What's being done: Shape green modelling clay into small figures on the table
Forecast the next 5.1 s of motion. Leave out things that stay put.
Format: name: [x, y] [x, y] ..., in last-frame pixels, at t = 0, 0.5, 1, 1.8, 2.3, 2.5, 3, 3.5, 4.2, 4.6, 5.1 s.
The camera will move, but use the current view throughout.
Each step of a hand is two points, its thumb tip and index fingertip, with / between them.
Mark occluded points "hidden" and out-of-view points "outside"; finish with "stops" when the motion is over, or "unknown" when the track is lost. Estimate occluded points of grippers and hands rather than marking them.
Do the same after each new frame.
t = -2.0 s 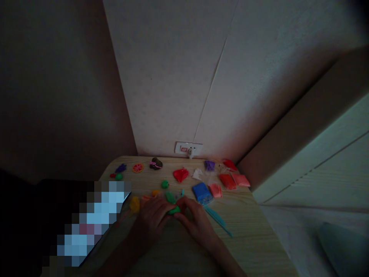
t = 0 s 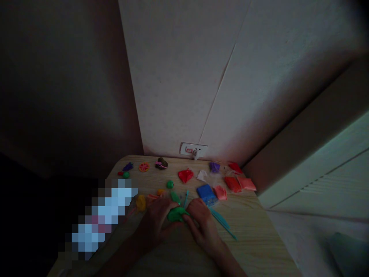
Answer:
green clay lump: [177, 214] [178, 210] [173, 204] [172, 202] [178, 211] [179, 213] [180, 214] [178, 209] [179, 212] [178, 213] [177, 207]
left hand: [180, 220]/[179, 208] [175, 211]/[178, 209] [170, 205]/[175, 201] [174, 206]/[172, 201] [176, 213]/[178, 210] [178, 215]/[180, 212] [174, 208]/[181, 207] [176, 206]/[177, 204] [177, 208]/[174, 211] [177, 206]/[174, 213] [178, 212]/[177, 204]
right hand: [183, 215]/[186, 225] [184, 213]/[184, 213] [185, 215]/[184, 213] [186, 216]/[188, 212] [183, 218]/[188, 222] [182, 223]/[185, 227] [180, 221]/[183, 231] [178, 220]/[180, 223] [174, 222]/[180, 218] [180, 221]/[183, 229] [183, 215]/[184, 224]

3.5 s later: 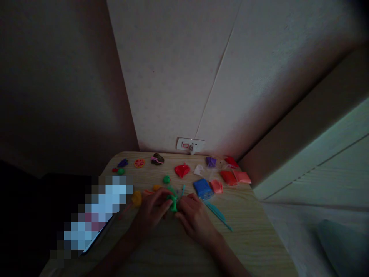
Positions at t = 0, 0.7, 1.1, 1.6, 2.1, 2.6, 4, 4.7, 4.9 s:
left hand: [172, 200]/[173, 199] [173, 203]/[170, 206] [173, 201]/[170, 208] [174, 207]/[173, 199] [172, 202]/[176, 195] [175, 207]/[177, 201] [174, 211]/[177, 205] [170, 206]/[175, 207] [169, 211]/[177, 207]
right hand: [174, 214]/[176, 218] [170, 217]/[176, 213] [176, 215]/[179, 223] [178, 209]/[180, 218] [175, 213]/[179, 217] [173, 211]/[180, 212] [179, 208]/[181, 222] [175, 220]/[183, 225] [171, 212]/[187, 220]

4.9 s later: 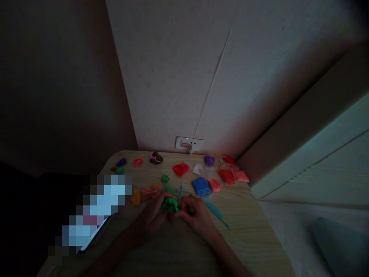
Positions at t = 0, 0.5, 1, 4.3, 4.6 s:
green clay lump: [172, 204] [163, 200] [169, 205] [156, 201] [156, 201]
pink clay in clear packet: [214, 185] [214, 185] [214, 185] [181, 203] [174, 198]
left hand: [168, 210]/[176, 206] [168, 198]/[168, 201] [170, 203]/[175, 204] [170, 203]/[167, 205] [170, 199]/[165, 206]
right hand: [170, 210]/[186, 218] [171, 213]/[183, 219] [183, 208]/[182, 216] [184, 205]/[182, 199] [178, 203]/[179, 190]

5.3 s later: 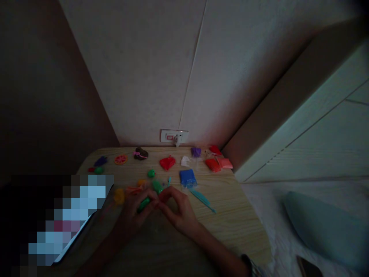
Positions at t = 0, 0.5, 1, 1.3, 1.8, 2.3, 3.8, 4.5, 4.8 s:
green clay lump: [144, 204] [145, 205] [149, 210] [148, 211] [146, 213] hidden hidden hidden hidden
pink clay in clear packet: [159, 199] [157, 200] [164, 190] [163, 192] [158, 198] [156, 190] [151, 205] [151, 181] [155, 178]
left hand: [157, 199]/[157, 205] [155, 201]/[155, 207] [158, 209]/[159, 209] [157, 206]/[160, 211] [157, 207]/[151, 218] [157, 204]/[158, 212] unknown
right hand: [157, 204]/[159, 204] [159, 204]/[162, 215] [164, 209]/[156, 213] [164, 209]/[159, 216] [162, 209]/[165, 219] [161, 206]/[159, 211] [158, 213]/[163, 226] [160, 196]/[157, 201] [155, 195]/[152, 199]

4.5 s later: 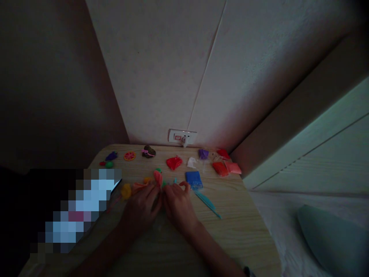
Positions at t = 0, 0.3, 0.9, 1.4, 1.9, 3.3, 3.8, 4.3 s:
pink clay in clear packet: [158, 178] [162, 176] [163, 175] [169, 179] [168, 180] [158, 192] [157, 193] [158, 195]
left hand: [159, 195]/[161, 191] [155, 194]/[159, 188] [153, 191]/[159, 187] [153, 192]/[161, 190] [155, 188]/[158, 187] [160, 193]/[162, 191] [160, 199]/[162, 187] [154, 200]/[160, 188]
right hand: [165, 194]/[162, 199] [161, 193]/[158, 197] [161, 191]/[157, 194] [160, 194]/[157, 199] [162, 197]/[159, 204] [176, 187]/[175, 177] [176, 184]/[177, 191] [180, 186]/[181, 196]

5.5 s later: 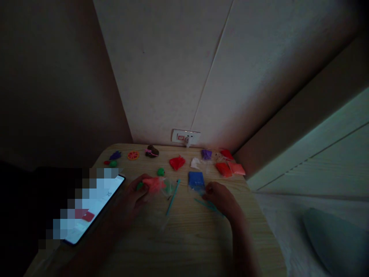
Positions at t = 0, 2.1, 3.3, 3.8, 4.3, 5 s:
green clay lump: [140, 186] [147, 191] [145, 191] [147, 192] [143, 190] [142, 193]
pink clay in clear packet: [154, 185] [165, 187] [159, 188] [161, 188] [159, 189] [160, 192]
teal plastic clay knife: [206, 204] [196, 194] [190, 199] stops
left hand: [150, 185]/[150, 180] [162, 187]/[164, 183] [161, 184]/[164, 184] [163, 186]/[165, 187] [161, 186]/[161, 183] [158, 190]/[160, 188]
right hand: [207, 196]/[207, 195] [185, 190]/[185, 194] [176, 193]/[169, 195] [177, 193]/[166, 188] [177, 192]/[166, 181] [170, 196]/[167, 195]

